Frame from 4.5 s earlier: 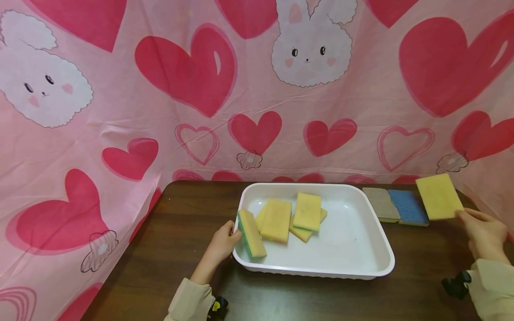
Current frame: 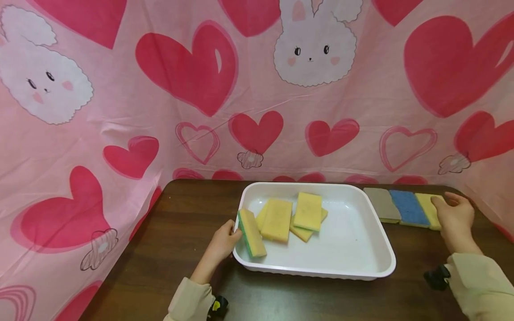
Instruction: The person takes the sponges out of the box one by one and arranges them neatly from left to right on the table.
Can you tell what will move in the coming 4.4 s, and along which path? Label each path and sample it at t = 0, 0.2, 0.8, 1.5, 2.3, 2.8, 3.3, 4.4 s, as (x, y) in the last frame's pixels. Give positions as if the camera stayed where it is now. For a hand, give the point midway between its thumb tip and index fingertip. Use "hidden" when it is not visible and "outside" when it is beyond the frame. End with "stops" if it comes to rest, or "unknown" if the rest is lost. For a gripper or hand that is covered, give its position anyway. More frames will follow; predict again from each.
yellow sponge: (308, 211) (308, 211) (308, 211) (308, 211) (308, 212) (309, 212) (310, 211) (328, 207)
right hand: (441, 195) (416, 189) (352, 207) (323, 220) (320, 218) (322, 219) (322, 220) (343, 215)

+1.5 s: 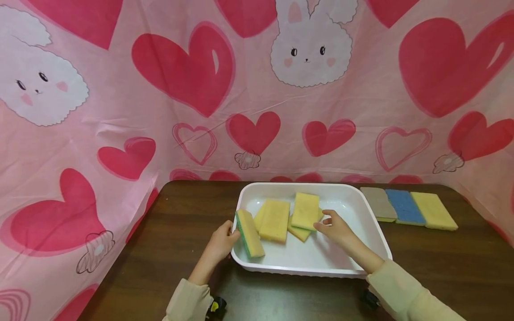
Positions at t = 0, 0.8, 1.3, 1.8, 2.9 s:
yellow sponge: (306, 211) (306, 212) (306, 212) (307, 211) (325, 207)
right hand: (320, 219) (318, 218) (320, 219) (320, 220) (340, 215)

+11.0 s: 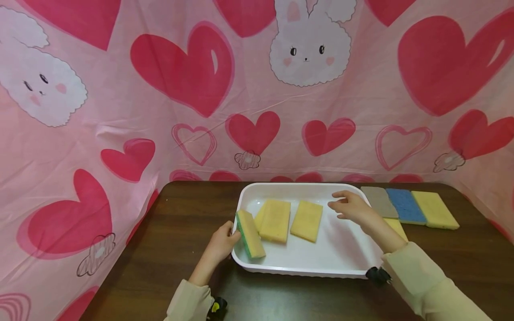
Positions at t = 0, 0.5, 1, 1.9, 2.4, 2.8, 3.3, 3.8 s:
right hand: (333, 202) (325, 200) (321, 200) (319, 215) (319, 218) stops

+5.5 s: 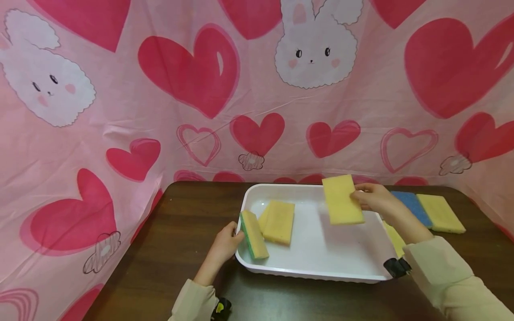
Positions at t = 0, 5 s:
yellow sponge: (343, 200) (431, 249)
right hand: (359, 193) (442, 248)

